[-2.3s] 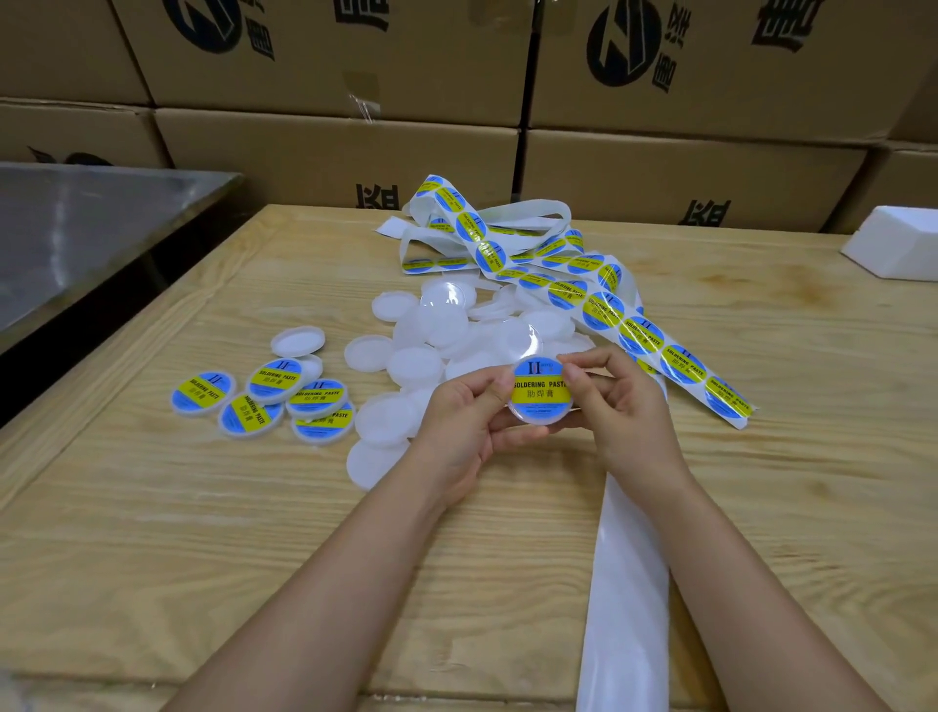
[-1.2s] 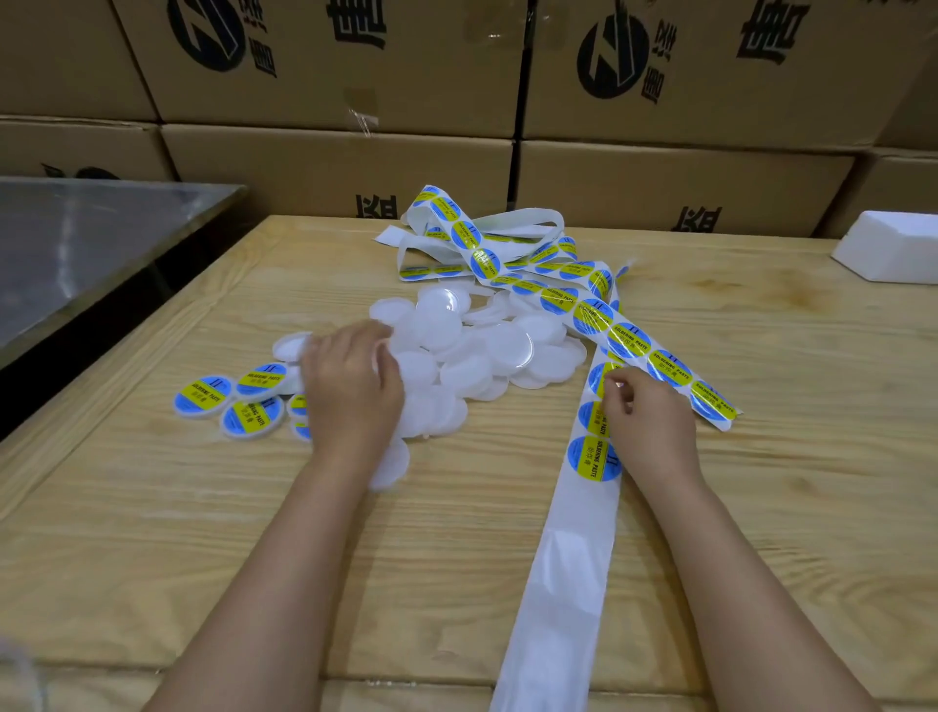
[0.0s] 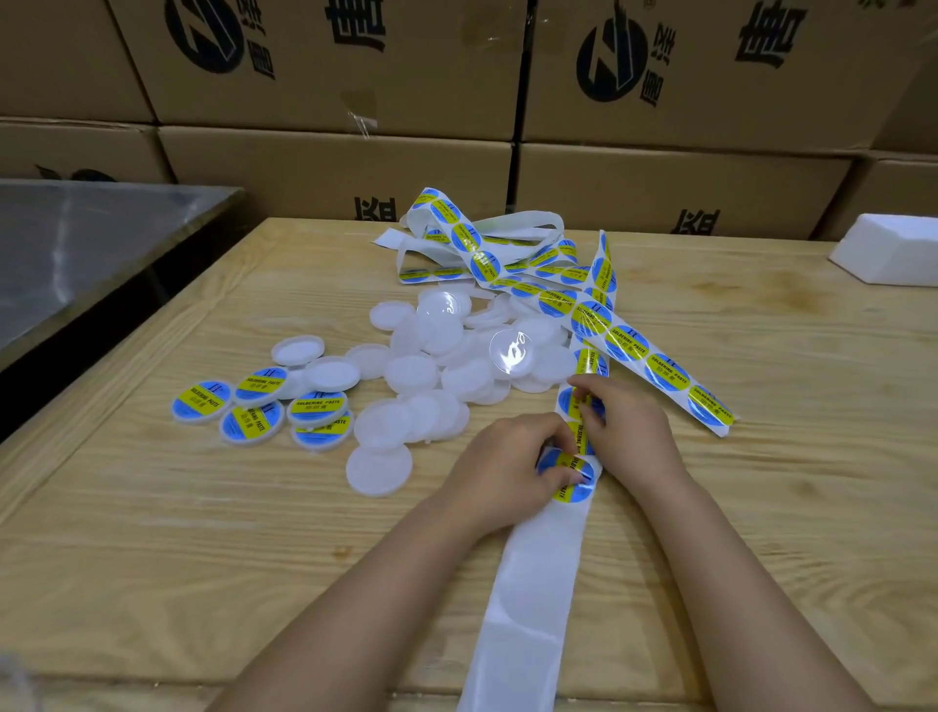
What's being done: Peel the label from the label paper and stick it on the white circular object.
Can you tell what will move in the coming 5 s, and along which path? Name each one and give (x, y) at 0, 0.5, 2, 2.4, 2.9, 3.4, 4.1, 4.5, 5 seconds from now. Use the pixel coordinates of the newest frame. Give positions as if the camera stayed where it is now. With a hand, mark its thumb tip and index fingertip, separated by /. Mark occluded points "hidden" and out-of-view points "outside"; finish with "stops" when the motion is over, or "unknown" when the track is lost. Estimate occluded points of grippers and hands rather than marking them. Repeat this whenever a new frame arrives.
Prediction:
round blue and yellow label: (569, 476) (529, 391) (561, 318) (565, 314) (590, 310) (551, 367) (535, 393) (533, 395) (523, 390)
white round plastic lid: hidden hidden (499, 369) (536, 398) (539, 386) (532, 392) (537, 397) (534, 397) (524, 392)
round blue and yellow label: (579, 436) (591, 432) hidden hidden hidden hidden hidden hidden (649, 454)
left hand: (581, 468)/(573, 453) (510, 387)/(505, 390) (471, 361)/(475, 361) (503, 373)/(522, 373) (514, 391)/(530, 376) (509, 388)/(533, 387) (512, 390)/(538, 391) (512, 388)/(537, 393) (505, 391)/(530, 391)
right hand: (586, 404)/(569, 377) (605, 409)/(590, 383) (540, 371)/(566, 336) (546, 375)/(572, 330) (550, 373)/(591, 326) (572, 360)/(559, 370) (549, 378)/(549, 404) (548, 377)/(549, 402) (538, 384)/(545, 390)

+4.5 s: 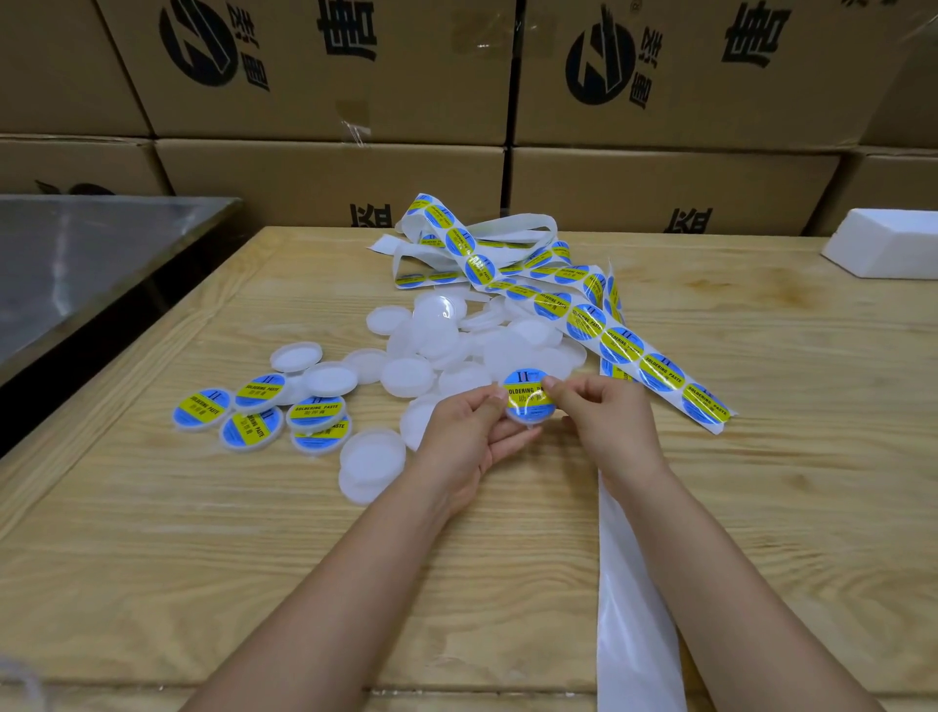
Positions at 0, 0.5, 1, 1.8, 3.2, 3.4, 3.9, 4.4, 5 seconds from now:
round blue and yellow label: (528, 395) (518, 391) (527, 392) (513, 382) hidden hidden hidden hidden hidden
white round plastic lid: (528, 396) (518, 392) (527, 394) (514, 383) (268, 378) stops
round blue and yellow label: hidden (643, 450) (643, 450) hidden (595, 478) (594, 484) (574, 462) (584, 469) (521, 364)
round blue and yellow label: hidden hidden hidden hidden (591, 435) (586, 439) (573, 429) (585, 429) hidden
left hand: (506, 389)/(532, 393) (500, 392)/(525, 392) (509, 392)/(535, 393) (488, 371)/(516, 375) (557, 446)/(567, 434) (592, 469)/(590, 441) (570, 438)/(565, 414) (583, 453)/(572, 453) (501, 380)/(503, 369)
right hand: (542, 377)/(544, 401) (532, 384)/(539, 390) (548, 373)/(547, 384) (534, 376)/(542, 383) (623, 353)/(592, 395) (612, 354)/(584, 390) (578, 361)/(576, 404) (593, 348)/(570, 374) (560, 362)/(549, 379)

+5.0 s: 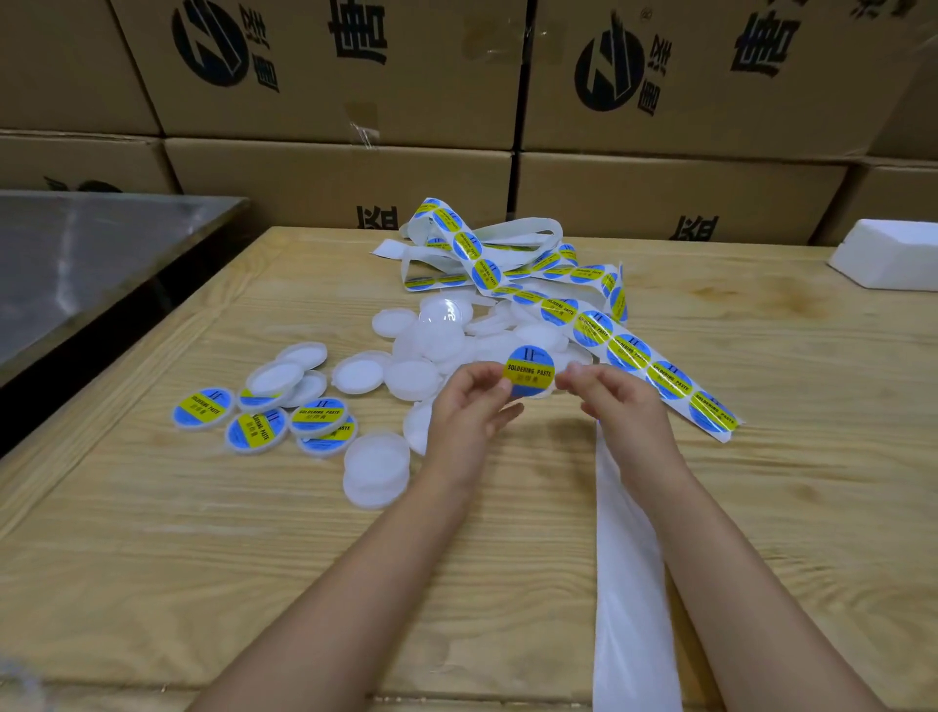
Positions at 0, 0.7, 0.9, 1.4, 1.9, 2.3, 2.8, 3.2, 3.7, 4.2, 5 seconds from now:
round blue and yellow label: (529, 370) (555, 369) (551, 371) (538, 324) (534, 342) (551, 344) (514, 405) (512, 408) (514, 414) (509, 409) (541, 402)
white round plastic lid: (419, 427) (446, 426) (452, 426) (467, 393) (497, 413) (510, 410) (512, 408) (512, 410) (514, 414) (509, 409) (541, 402)
left hand: (508, 385)/(510, 374) (470, 375)/(451, 331) (470, 445)/(461, 401) (453, 333)/(489, 388) (487, 373)/(519, 402) (485, 381)/(518, 401) (484, 378)/(520, 396) (485, 381)/(517, 399) (504, 394)/(528, 402) (496, 393)/(520, 403) (521, 388)/(546, 398)
right hand: (567, 368)/(556, 385) (566, 374)/(565, 384) (564, 374)/(561, 384) (521, 387)/(545, 343) (519, 402)/(536, 357) (560, 359)/(566, 358) (530, 385)/(531, 412) (526, 388)/(531, 417) (524, 393)/(540, 423) (516, 403)/(526, 410) (518, 388)/(549, 387)

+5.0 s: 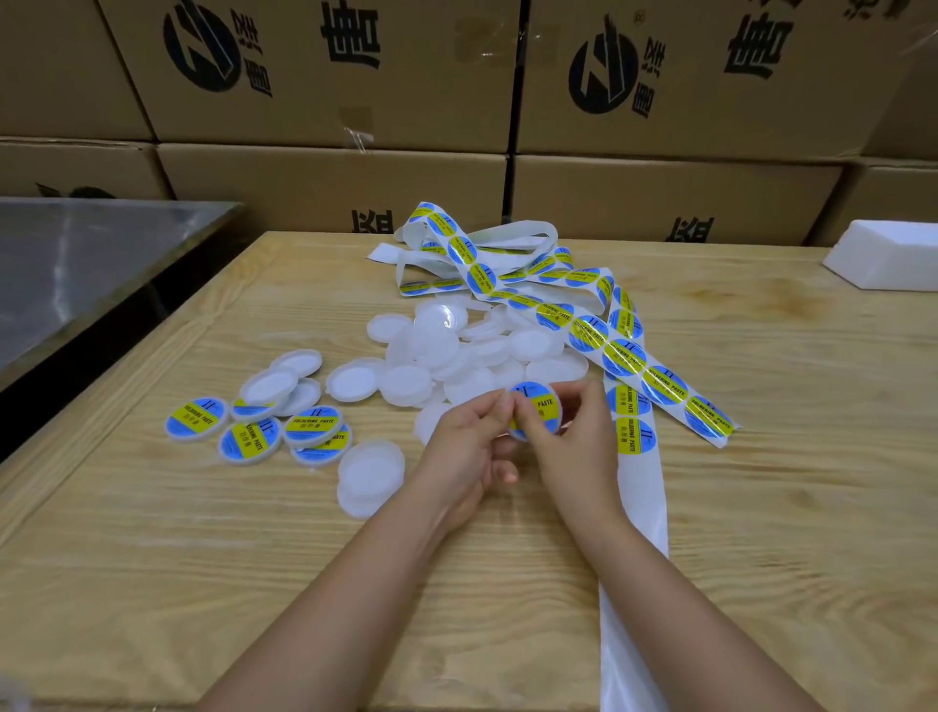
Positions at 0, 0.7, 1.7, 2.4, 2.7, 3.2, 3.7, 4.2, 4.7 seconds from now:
label paper strip: (588, 333) (591, 329) (586, 332) (574, 326) (579, 327) (578, 326) (567, 329) stops
white round plastic lid: (535, 411) (338, 346) (274, 382) stops
round blue and yellow label: (633, 436) hidden (597, 448) (617, 435) (618, 441) (444, 361) (493, 377) (566, 365) (552, 324)
white round plastic lid: hidden (538, 423) (538, 423) (538, 423) (538, 423) (538, 423) (538, 423) (538, 423) (510, 413)
round blue and yellow label: (627, 401) hidden (591, 406) (591, 408) (592, 409) (592, 410) (586, 408) stops
left hand: (516, 396)/(540, 406) (344, 345)/(349, 327) (546, 393)/(558, 383) (599, 412)/(606, 412) (608, 412)/(615, 412) (431, 367)/(426, 372) (480, 390)/(471, 385) (484, 407)/(480, 362) (479, 407)/(482, 372)
right hand: (513, 396)/(544, 394) (630, 396)/(628, 431) (620, 428)/(599, 418) (636, 433)/(594, 422) (629, 394)/(627, 433) (590, 427)/(598, 418) (518, 396)/(511, 394) (540, 397)/(566, 385) (501, 436)/(551, 344)

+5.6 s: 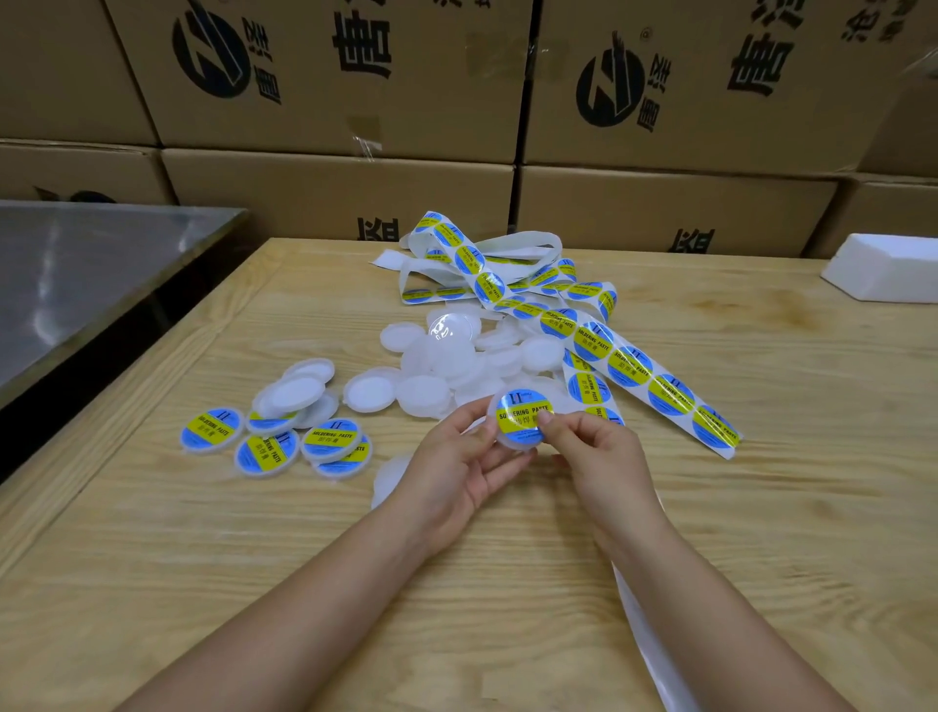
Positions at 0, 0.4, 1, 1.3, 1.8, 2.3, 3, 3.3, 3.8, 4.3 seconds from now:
round blue and yellow label: (523, 417) (524, 421) (532, 413) (533, 407) (520, 416) (545, 432) (533, 420) (528, 415) (513, 406) (296, 376)
white round plastic lid: (520, 420) (521, 422) (521, 413) (521, 410) (520, 418) (543, 432) (533, 422) (528, 416) (513, 408) (296, 378)
round blue and yellow label: (604, 417) (604, 417) (604, 417) (604, 417) hidden hidden hidden hidden hidden (636, 429)
left hand: (502, 421)/(517, 398) (506, 420)/(519, 400) (518, 426)/(528, 402) (516, 427)/(532, 401) (495, 416)/(515, 400) (527, 432)/(547, 400) (510, 414)/(531, 401) (505, 411)/(524, 399) (494, 401)/(516, 386) (268, 377)/(279, 346)
right hand: (537, 413)/(529, 428) (534, 417)/(526, 433) (524, 417)/(525, 427) (517, 419)/(523, 414) (526, 414)/(528, 392) (546, 396)/(562, 429) (560, 399)/(549, 414) (527, 410)/(538, 408) (562, 396)/(536, 389) (642, 405)/(630, 427)

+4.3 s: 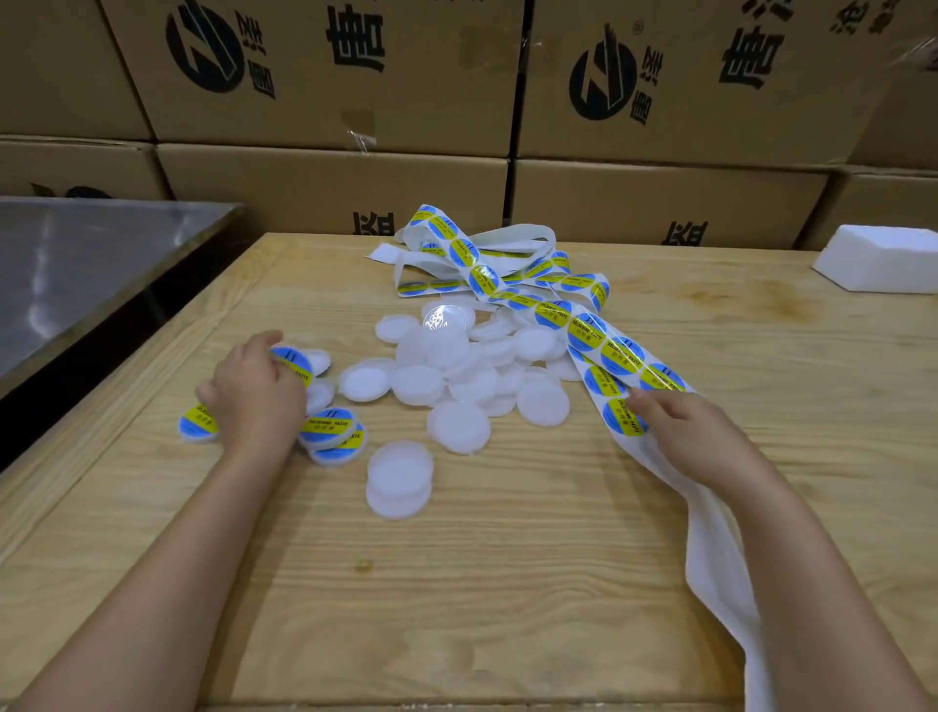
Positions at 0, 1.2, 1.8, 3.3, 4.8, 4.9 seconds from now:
round blue and yellow label: (292, 366) (293, 385) stops
white round plastic lid: (292, 367) (293, 386) stops
round blue and yellow label: (626, 415) (611, 438) (612, 446) (535, 368) (504, 394) (502, 396)
white round plastic lid: (460, 427) (460, 427) (460, 427) (460, 427) (495, 401) (497, 403)
left hand: (264, 367)/(274, 337) (579, 430)/(585, 409) (590, 433)/(601, 424) (466, 379)/(459, 334) (473, 379)/(492, 376) (475, 381)/(494, 376)
right hand: (632, 392)/(621, 413) (589, 452)/(576, 393) (610, 405)/(583, 421) (551, 377)/(552, 384) (526, 383)/(521, 394) (524, 384)/(520, 397)

